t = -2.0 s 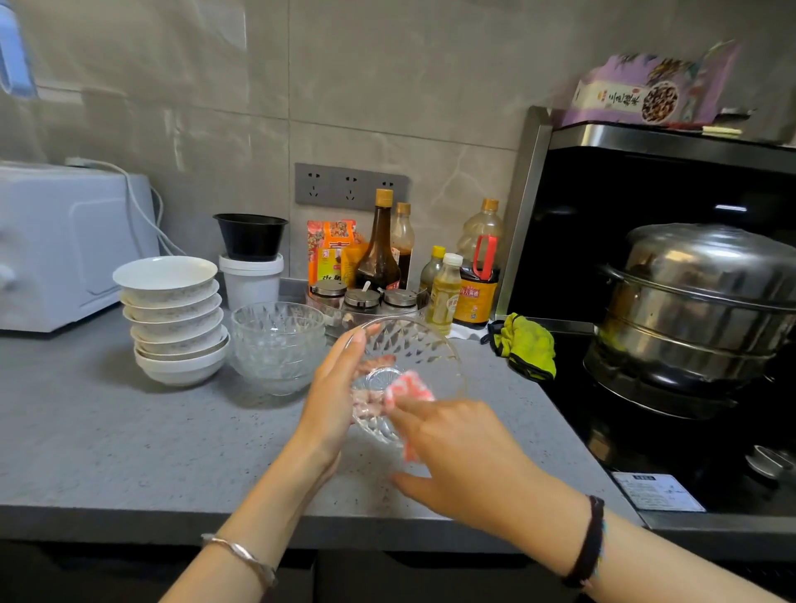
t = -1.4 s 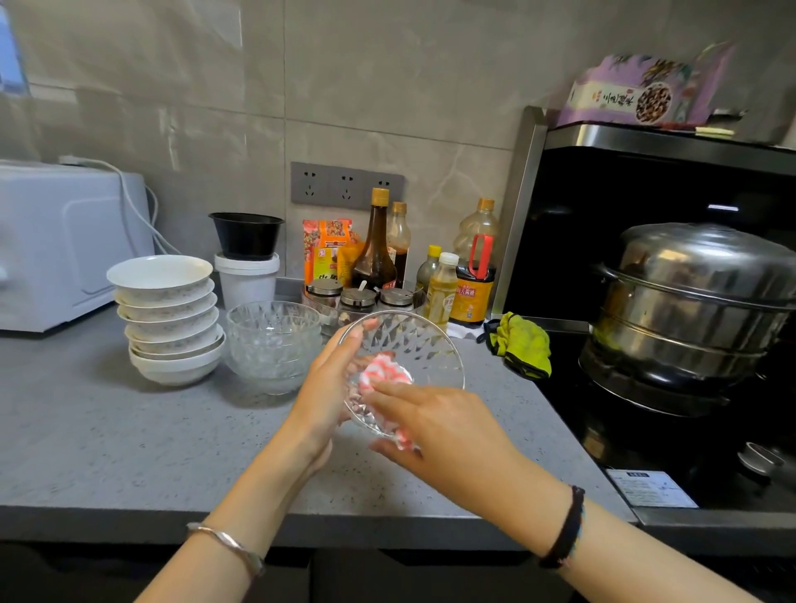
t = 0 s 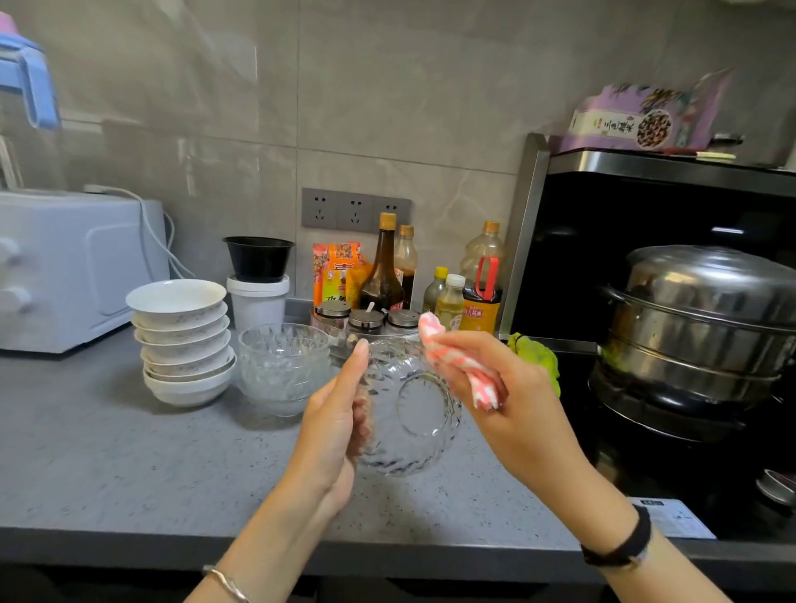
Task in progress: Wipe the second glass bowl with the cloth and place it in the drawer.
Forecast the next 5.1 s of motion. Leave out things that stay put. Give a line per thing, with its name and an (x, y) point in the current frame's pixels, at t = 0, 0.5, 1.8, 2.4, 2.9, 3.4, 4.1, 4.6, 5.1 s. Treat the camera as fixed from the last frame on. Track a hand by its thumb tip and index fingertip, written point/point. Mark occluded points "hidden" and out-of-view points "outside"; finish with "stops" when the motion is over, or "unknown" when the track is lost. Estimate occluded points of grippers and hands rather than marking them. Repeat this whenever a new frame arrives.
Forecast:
clear patterned glass bowl: (402, 405) (395, 409) (389, 395) (391, 382) (396, 397) (383, 389) (356, 414) (420, 442) (722, 569)
pink and white striped cloth: (460, 362) (437, 375) (414, 390) (407, 386) (396, 381) (410, 385) (436, 467) (459, 482) (459, 482)
left hand: (368, 351)/(354, 398) (362, 351)/(355, 399) (357, 336)/(382, 380) (361, 330)/(387, 360) (377, 342)/(415, 354) (341, 340)/(385, 350) (310, 364)/(316, 408) (399, 382)/(414, 409) (671, 480)/(681, 501)
right hand: (441, 371)/(430, 339) (446, 377)/(433, 365) (409, 404)/(413, 340) (393, 399)/(419, 328) (384, 375)/(385, 322) (397, 392)/(410, 331) (426, 454)/(415, 450) (473, 420)/(442, 417) outside/(763, 545)

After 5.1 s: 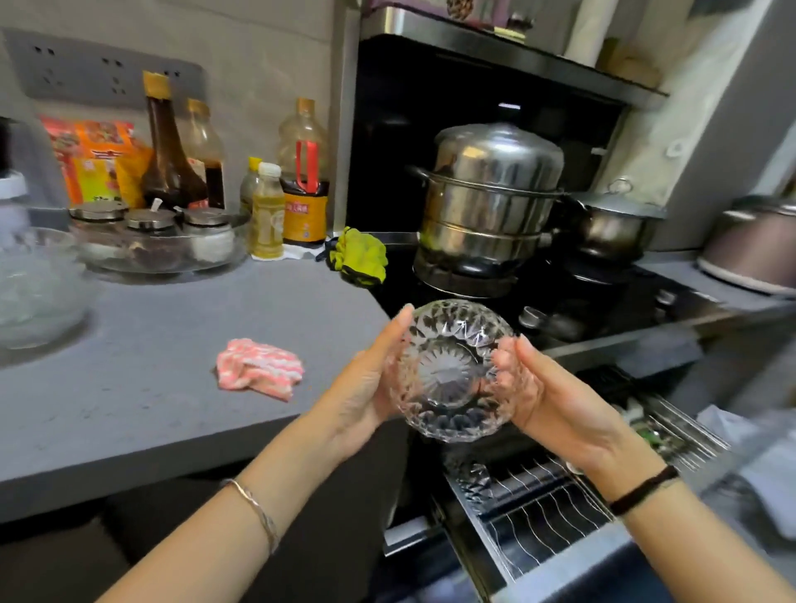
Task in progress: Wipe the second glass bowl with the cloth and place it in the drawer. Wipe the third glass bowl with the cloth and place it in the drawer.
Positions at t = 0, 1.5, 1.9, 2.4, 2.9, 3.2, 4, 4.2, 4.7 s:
clear patterned glass bowl: (454, 370) (493, 473) (486, 477) (489, 479) (496, 480) (496, 480) hidden hidden hidden
pink and white striped cloth: (259, 368) (259, 368) (259, 368) (259, 368) (259, 368) (259, 368) (232, 346) (202, 343) (107, 321)
left hand: (426, 312)/(445, 333) (506, 516)/(473, 457) (506, 515)/(476, 456) (509, 512)/(473, 457) (529, 425)/(528, 415) (385, 352)/(383, 342) (206, 360)/(217, 319) (171, 295)/(178, 298) (74, 240)/(98, 253)
right hand: (519, 344)/(487, 346) (494, 447)/(490, 451) (486, 456)/(482, 457) (500, 461)/(498, 463) (555, 388)/(546, 381) (432, 343)/(425, 321) (229, 335)/(242, 356) (216, 290)/(228, 327) (89, 299)/(91, 317)

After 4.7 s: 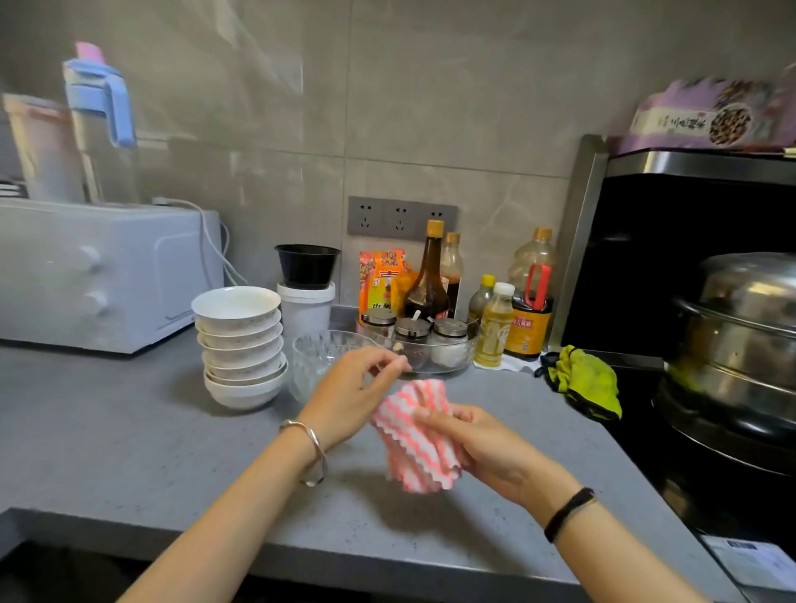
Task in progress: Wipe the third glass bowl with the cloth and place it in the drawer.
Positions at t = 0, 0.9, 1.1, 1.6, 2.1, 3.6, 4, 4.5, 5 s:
pink and white striped cloth: (418, 434) (446, 385) (510, 380) (539, 348) (495, 361) (501, 380) (521, 392) (489, 364) (474, 357)
clear patterned glass bowl: (327, 359) (376, 333) (431, 328) (465, 384) (467, 387) (473, 395) (479, 398) (454, 396) (446, 392)
left hand: (402, 361)/(409, 369) (374, 316)/(379, 332) (416, 298)/(423, 323) (443, 337)/(456, 365) (451, 340)/(466, 371) (456, 343)/(467, 380) (459, 336)/(469, 377) (443, 336)/(437, 376) (432, 334)/(435, 375)
right hand: (413, 415)/(402, 424) (463, 362)/(440, 369) (526, 357)/(502, 355) (565, 325)/(548, 317) (490, 347)/(485, 323) (503, 340)/(483, 355) (516, 354)/(518, 375) (484, 350)/(479, 321) (476, 350)/(463, 326)

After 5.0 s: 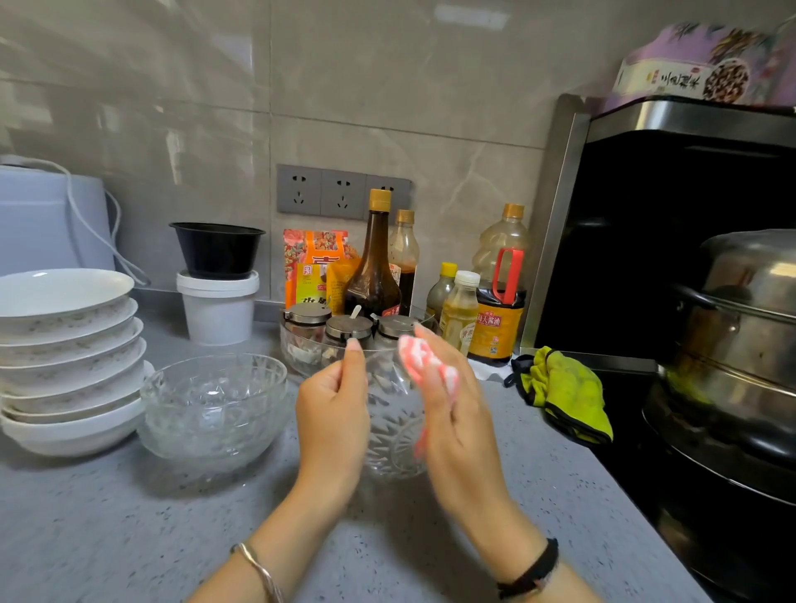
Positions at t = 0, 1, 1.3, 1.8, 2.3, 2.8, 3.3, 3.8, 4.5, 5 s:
pink and white striped cloth: (425, 368) (491, 381) (485, 381) (445, 375) (415, 375) (432, 379) (495, 386) (429, 390) (458, 380) (466, 395)
clear patterned glass bowl: (392, 414) (427, 415) (437, 435) (405, 415) (387, 411) (398, 411) (429, 412) (396, 413) (402, 400) (412, 409)
left hand: (356, 336)/(358, 401) (378, 337)/(374, 408) (443, 365)/(425, 403) (402, 340)/(377, 393) (366, 334)/(373, 381) (379, 336)/(377, 393) (391, 337)/(388, 386) (375, 340)/(382, 404) (357, 335)/(354, 392) (377, 334)/(376, 396)
right hand: (418, 362)/(402, 324) (472, 345)/(458, 360) (467, 354)/(467, 407) (432, 360)/(416, 331) (382, 384)/(374, 324) (414, 358)/(394, 329) (484, 341)/(461, 362) (411, 371)/(397, 332) (440, 353)/(425, 314) (462, 346)/(438, 362)

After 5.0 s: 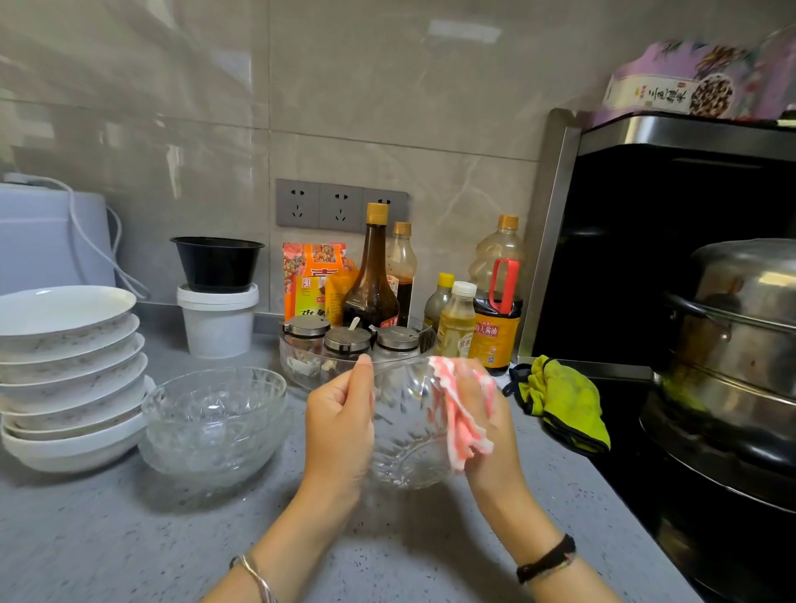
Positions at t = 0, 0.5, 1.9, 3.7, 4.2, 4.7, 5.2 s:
pink and white striped cloth: (463, 407) (496, 403) (410, 415) (451, 472) (504, 430) (492, 452) (477, 480)
clear patterned glass bowl: (410, 421) (431, 428) (396, 430) (384, 471) (402, 475) (426, 503) (393, 462)
left hand: (375, 347)/(375, 409) (376, 339)/(417, 391) (383, 350)/(407, 397) (316, 331)/(325, 464) (306, 341)/(349, 398) (376, 326)/(358, 464) (327, 342)/(383, 412)
right hand: (458, 359)/(435, 374) (470, 349)/(461, 372) (387, 389)/(381, 347) (440, 394)/(420, 316) (468, 317)/(451, 382) unknown

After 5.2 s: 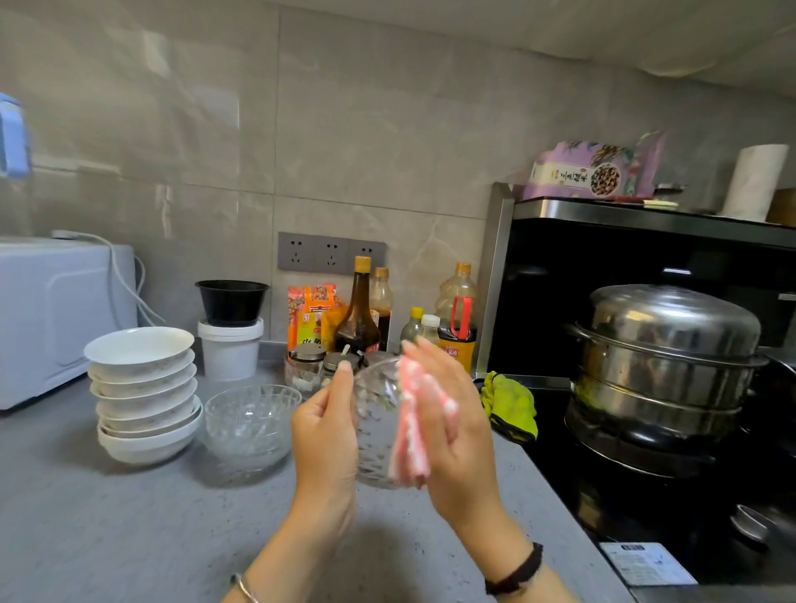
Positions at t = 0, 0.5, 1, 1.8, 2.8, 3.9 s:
pink and white striped cloth: (419, 418) (432, 409) (453, 413) (408, 427) (457, 426) (405, 389)
clear patterned glass bowl: (383, 421) (392, 417) (398, 423) (386, 446) (404, 435) (402, 437)
left hand: (349, 363)/(378, 398) (356, 342)/(375, 396) (353, 365)/(383, 393) (369, 365)/(378, 425) (362, 375)/(396, 396) (371, 400)/(397, 404)
right hand: (414, 385)/(396, 346) (437, 369)/(413, 338) (447, 352)/(413, 381) (397, 390)/(383, 371) (451, 375)/(438, 421) (383, 363)/(399, 396)

